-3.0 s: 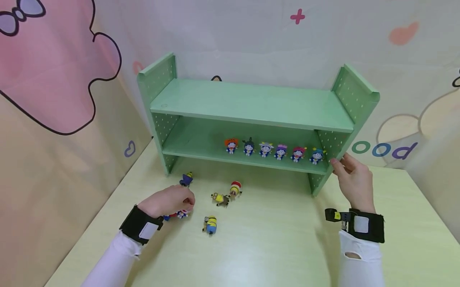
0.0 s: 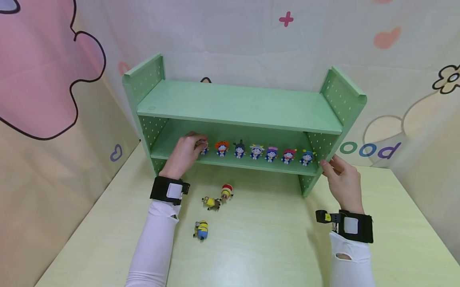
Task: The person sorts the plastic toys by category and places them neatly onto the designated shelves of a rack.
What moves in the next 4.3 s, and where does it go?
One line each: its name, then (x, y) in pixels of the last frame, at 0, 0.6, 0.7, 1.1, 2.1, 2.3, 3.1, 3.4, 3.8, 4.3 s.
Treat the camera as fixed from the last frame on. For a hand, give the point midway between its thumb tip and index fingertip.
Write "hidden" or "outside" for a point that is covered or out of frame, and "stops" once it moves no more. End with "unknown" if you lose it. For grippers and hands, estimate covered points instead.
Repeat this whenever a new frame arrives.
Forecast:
left hand: (213, 143) (213, 143) (213, 143) (214, 143) (206, 146) (199, 145) (190, 156) (194, 160) (194, 171) (195, 191)

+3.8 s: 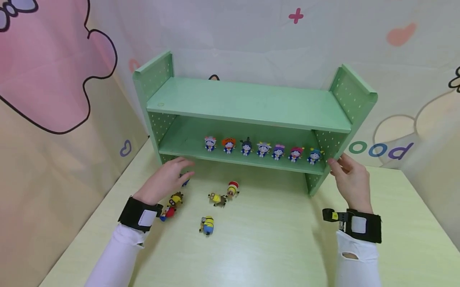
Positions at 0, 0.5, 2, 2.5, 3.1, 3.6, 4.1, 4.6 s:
blue Doraemon figure with red horned hat: (168, 213) (168, 213) (168, 213) (166, 218) (164, 216) (171, 199) (178, 167) (186, 144)
left hand: (201, 168) (202, 187) (183, 207) (182, 210) (180, 209) (186, 194) (192, 163) (197, 140)

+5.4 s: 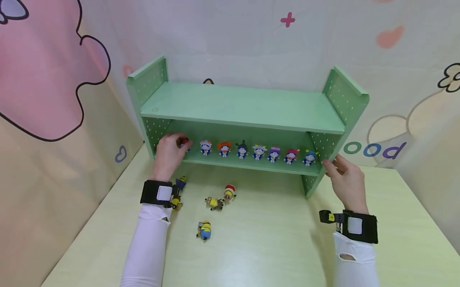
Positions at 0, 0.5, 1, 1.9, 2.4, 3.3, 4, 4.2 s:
left hand: (196, 142) (196, 141) (196, 140) (196, 141) (194, 137) (219, 161) (235, 191) (234, 194)

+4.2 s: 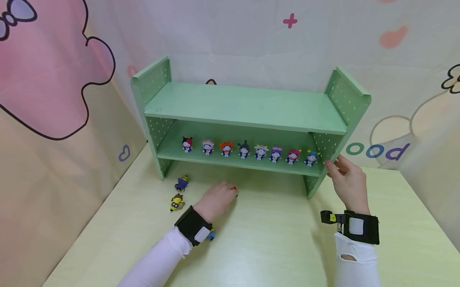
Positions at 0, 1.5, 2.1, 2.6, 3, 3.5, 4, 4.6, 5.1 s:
king Minion figure with red crown: (235, 194) hidden (238, 193) (236, 195) (237, 194) (236, 192) (243, 178) (275, 146) (302, 112)
left hand: (236, 194) (236, 195) (237, 193) (238, 192) (240, 192) (241, 189) (248, 173) (279, 140) (308, 108)

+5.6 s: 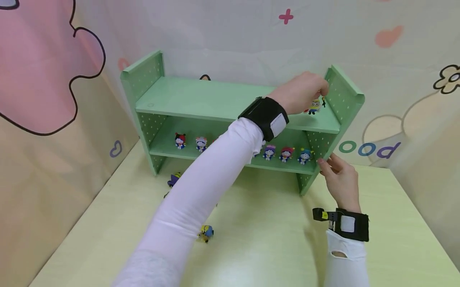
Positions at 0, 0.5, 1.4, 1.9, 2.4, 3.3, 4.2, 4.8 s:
king Minion figure with red crown: (314, 104) (324, 106) stops
left hand: (319, 100) (328, 103) (331, 104) (330, 103) (332, 102) (311, 99) (240, 145) (214, 163)

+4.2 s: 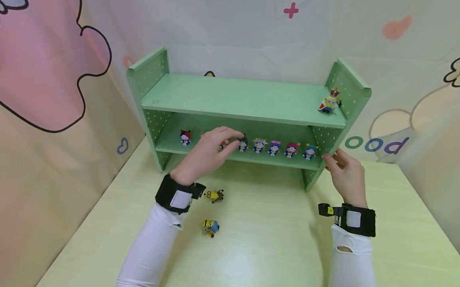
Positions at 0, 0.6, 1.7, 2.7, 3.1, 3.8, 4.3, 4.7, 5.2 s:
yellow Minion figure in brown outfit: (214, 195) (214, 195) (214, 195) (216, 196) (216, 193) (217, 192) (222, 190) (223, 187) (227, 181)
left hand: (245, 141) (219, 159) (217, 190) (217, 193) (219, 191) (223, 188) (229, 186) (230, 184) (233, 178)

